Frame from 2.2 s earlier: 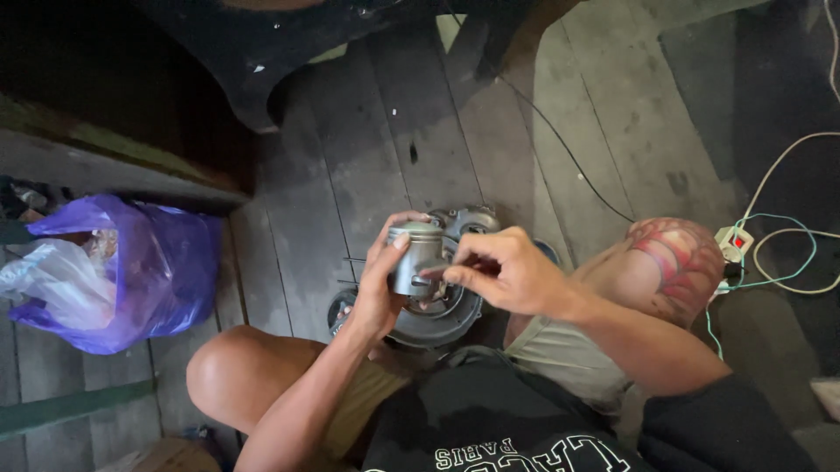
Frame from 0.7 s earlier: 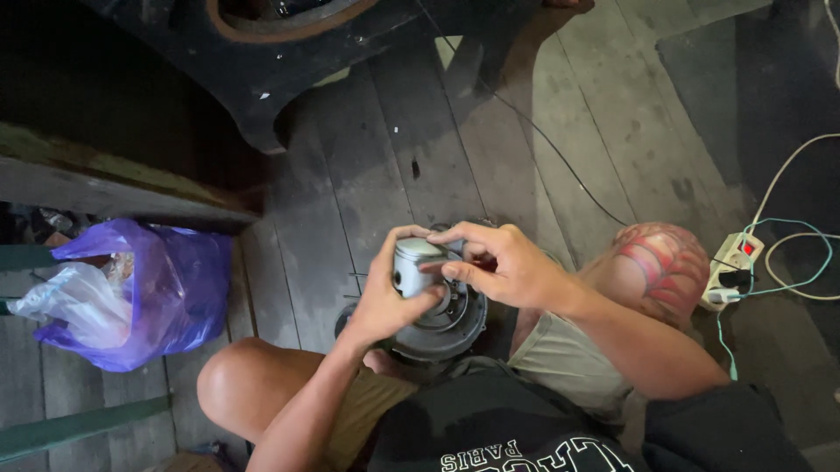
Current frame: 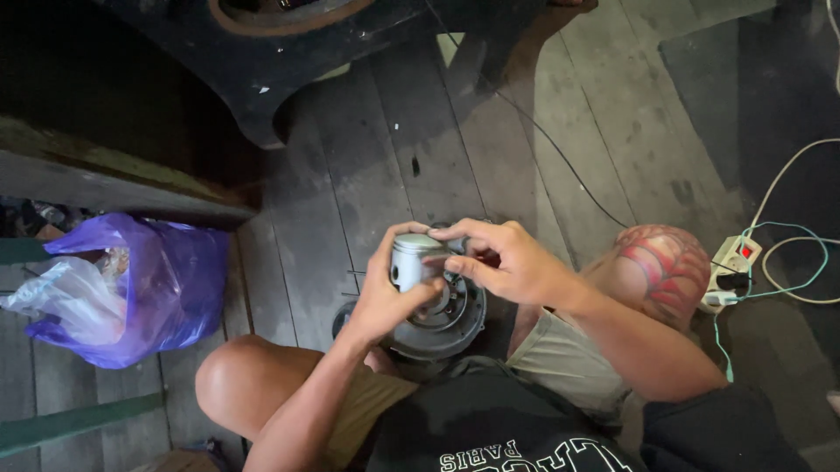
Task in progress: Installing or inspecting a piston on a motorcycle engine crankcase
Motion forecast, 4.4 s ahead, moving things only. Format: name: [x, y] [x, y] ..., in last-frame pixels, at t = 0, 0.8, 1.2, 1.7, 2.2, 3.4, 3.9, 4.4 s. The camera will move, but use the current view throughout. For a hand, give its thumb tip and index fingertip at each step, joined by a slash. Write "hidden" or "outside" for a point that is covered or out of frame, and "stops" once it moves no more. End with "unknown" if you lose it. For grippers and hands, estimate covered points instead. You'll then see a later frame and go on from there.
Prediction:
silver metal piston: [415, 262] [416, 263] [415, 262] [408, 254] [412, 264] [417, 249] [416, 249] [423, 246]
small reddish-brown abrasive strip: [438, 260] [437, 259] [437, 254] [443, 242] [432, 278] [440, 262] [457, 230] [439, 265]
left hand: [443, 283]/[428, 234] [445, 288]/[427, 235] [437, 276]/[426, 233] [435, 268]/[415, 224] [386, 243]/[419, 224] [413, 250]/[422, 223] [410, 245]/[425, 226] [403, 252]/[416, 243]
right hand: [450, 262]/[437, 241] [447, 263]/[436, 243] [447, 257]/[436, 239] [453, 243]/[462, 239] [436, 278]/[450, 291] [442, 266]/[442, 257] [468, 231]/[468, 228] [443, 270]/[455, 263]

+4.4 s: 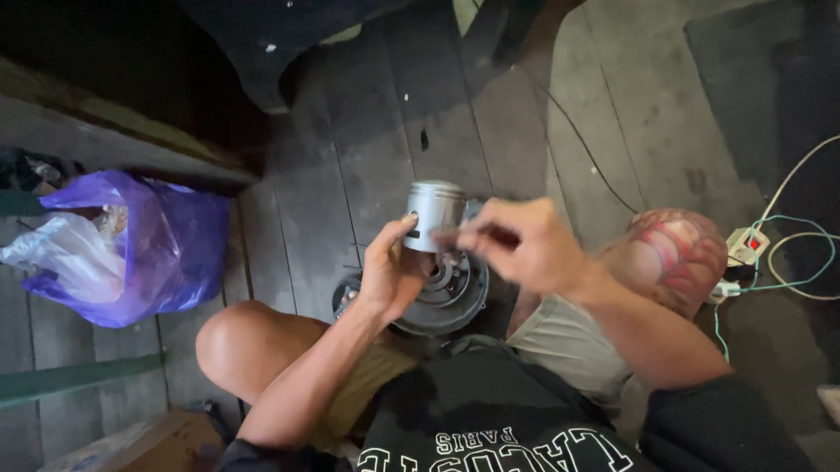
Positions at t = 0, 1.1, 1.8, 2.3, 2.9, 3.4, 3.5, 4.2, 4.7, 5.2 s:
silver metal piston: [434, 216] [437, 236] [429, 232] [428, 240] [429, 228] [404, 233] [403, 226] [427, 238] [430, 225] [433, 232]
small reddish-brown abrasive strip: [453, 236] [456, 229] [463, 229] [466, 243] [450, 230] [455, 236] [446, 256] [462, 237] [464, 228] [467, 218]
left hand: [414, 222]/[428, 213] [427, 243]/[443, 224] [462, 257]/[448, 207] [460, 271]/[449, 204] [448, 257]/[408, 189] [410, 233]/[422, 214] [402, 222]/[397, 210] [407, 239]/[442, 195] [427, 236]/[430, 174] [429, 247]/[441, 193]
right hand: [457, 241]/[469, 235] [464, 237]/[456, 218] [474, 230]/[455, 206] [474, 247]/[459, 219] [458, 233]/[445, 209] [456, 241]/[460, 234] [458, 253]/[467, 246] [470, 241]/[472, 231] [476, 234]/[469, 221] [477, 221]/[473, 213]

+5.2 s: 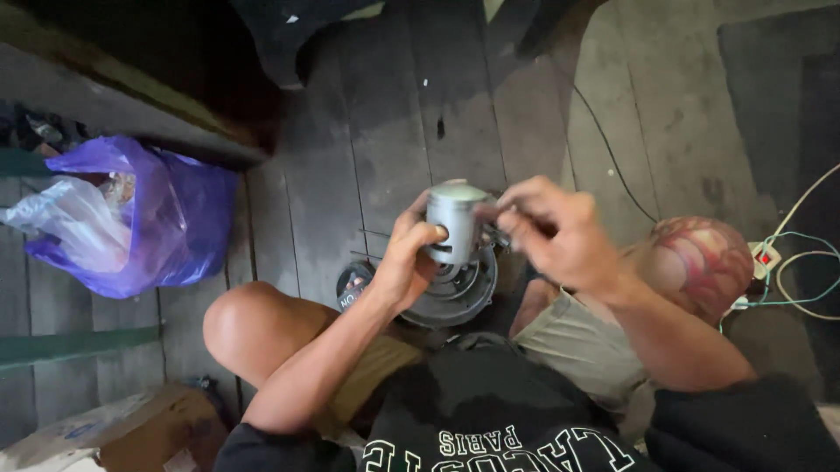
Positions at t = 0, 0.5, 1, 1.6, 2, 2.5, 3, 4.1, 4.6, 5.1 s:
silver metal piston: [454, 224] [453, 221] [446, 246] [437, 250] [449, 249] [458, 283] [466, 308] [444, 258] [446, 274] [440, 286]
small reddish-brown abrasive strip: [491, 212] [478, 208] [473, 208] [450, 241] [462, 257] [487, 267] [486, 302] [463, 239] [462, 252] [458, 264]
left hand: [450, 240]/[464, 184] [452, 223]/[448, 193] [441, 248]/[439, 220] [432, 248]/[449, 238] [441, 254]/[448, 244] [450, 284]/[464, 281] [465, 314]/[467, 291] [448, 265]/[444, 246] [470, 284]/[451, 263] [458, 287]/[443, 279]
right hand: [502, 216]/[498, 208] [486, 213]/[485, 205] [483, 212]/[479, 204] [457, 242]/[461, 239] [469, 261]/[472, 257] [494, 270]/[499, 271] [495, 308]/[499, 302] [467, 242]/[465, 236] [467, 253]/[471, 245] [467, 267]/[470, 257]

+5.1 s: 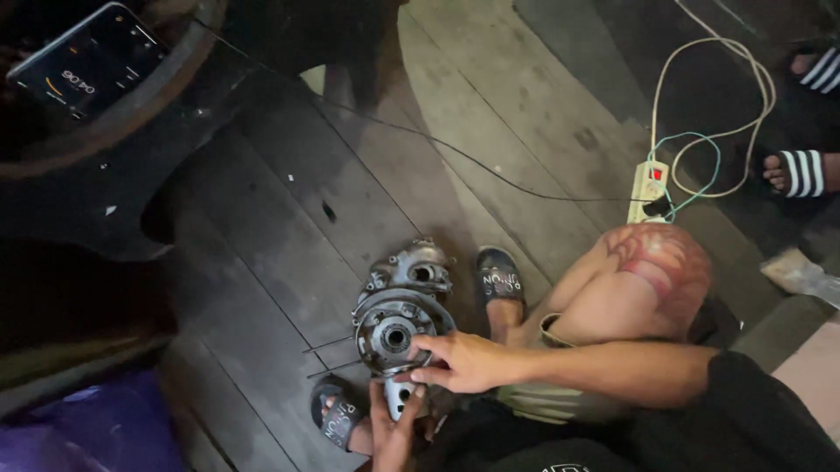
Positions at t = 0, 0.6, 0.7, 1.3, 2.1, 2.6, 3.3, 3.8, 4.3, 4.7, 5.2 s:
silver metal piston: [404, 396] [385, 394] [394, 395] [363, 376] [374, 370] [372, 373] [374, 373] [382, 375] stops
small reddish-brown abrasive strip: [407, 376] [412, 376] [408, 380] [405, 372] [400, 359] [396, 381] [396, 382] [394, 370] stops
left hand: [421, 389]/[404, 385] [406, 391]/[383, 375] [421, 398]/[386, 375] [363, 383]/[352, 360] [373, 384]/[367, 350] [368, 391]/[358, 360] [368, 387]/[361, 355] [377, 388]/[372, 356] stops
right hand: [416, 376]/[415, 360] [417, 383]/[408, 364] [412, 388]/[409, 362] [419, 375]/[416, 358] [410, 362]/[408, 347] [407, 384]/[405, 369] [407, 384]/[402, 371] [404, 371]/[401, 361] stops

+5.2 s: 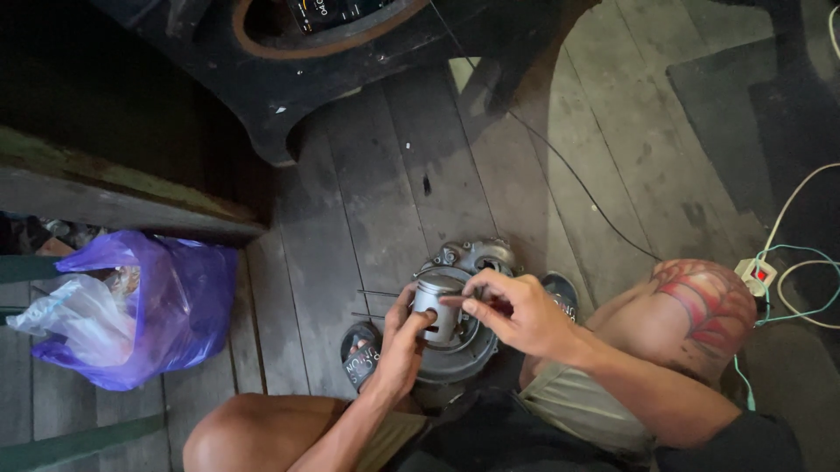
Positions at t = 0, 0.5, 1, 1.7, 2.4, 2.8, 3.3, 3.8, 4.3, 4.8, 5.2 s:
silver metal piston: [437, 308] [445, 312] [446, 309] [444, 307] [436, 301] [433, 300] [434, 298] [443, 302] [425, 295] [431, 298] [433, 299]
left hand: [430, 316]/[437, 292] [455, 329]/[439, 292] [450, 326]/[440, 286] [450, 323]/[440, 282] [443, 316]/[434, 277] [440, 313]/[433, 277] [442, 310]/[426, 274] [458, 322]/[436, 275] [432, 293]/[420, 271] [421, 298]/[429, 288] [422, 304]/[426, 293]
right hand: [465, 307]/[466, 297] [458, 316]/[452, 294] [461, 312]/[451, 289] [460, 311]/[450, 287] [463, 308]/[451, 281] [461, 307]/[450, 279] [463, 307]/[465, 283] [462, 302]/[456, 275] [463, 308]/[464, 300] [462, 304]/[464, 299] [461, 309]/[461, 307]

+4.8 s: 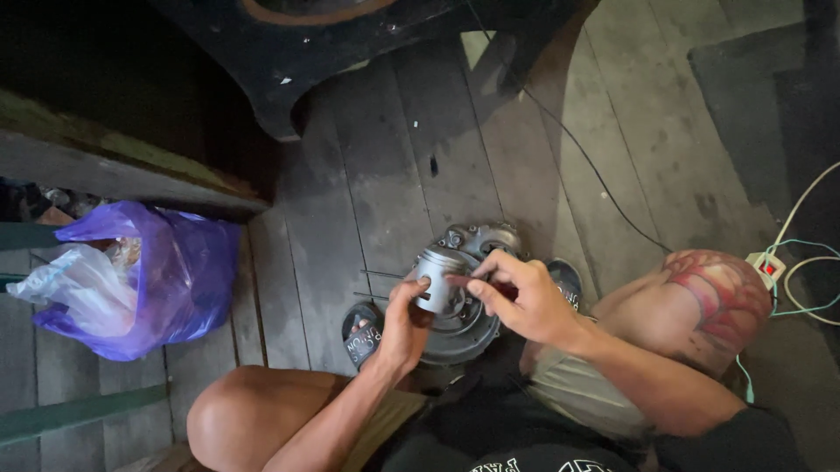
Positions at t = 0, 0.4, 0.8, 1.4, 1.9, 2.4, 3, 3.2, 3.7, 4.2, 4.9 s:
small reddish-brown abrasive strip: [462, 281] [460, 281] [451, 294] [464, 275] [459, 287] [467, 271] [467, 274] [454, 299] [463, 281] [467, 276] [457, 288]
left hand: [429, 280]/[436, 270] [429, 285]/[432, 275] [421, 285]/[423, 270] [439, 294]/[437, 267] [447, 303]/[446, 271] [432, 291]/[440, 262] [434, 291]/[438, 271] [437, 295]/[441, 269] [439, 299]/[440, 268] [444, 297]/[445, 266] [472, 310]/[442, 266]
right hand: [471, 287]/[473, 283] [470, 292]/[470, 290] [464, 303]/[466, 300] [474, 283]/[472, 269] [469, 294]/[470, 272] [478, 279]/[479, 271] [478, 281]/[480, 275] [466, 306]/[468, 295] [473, 292]/[474, 281] [477, 280]/[478, 266] [467, 295]/[466, 272]

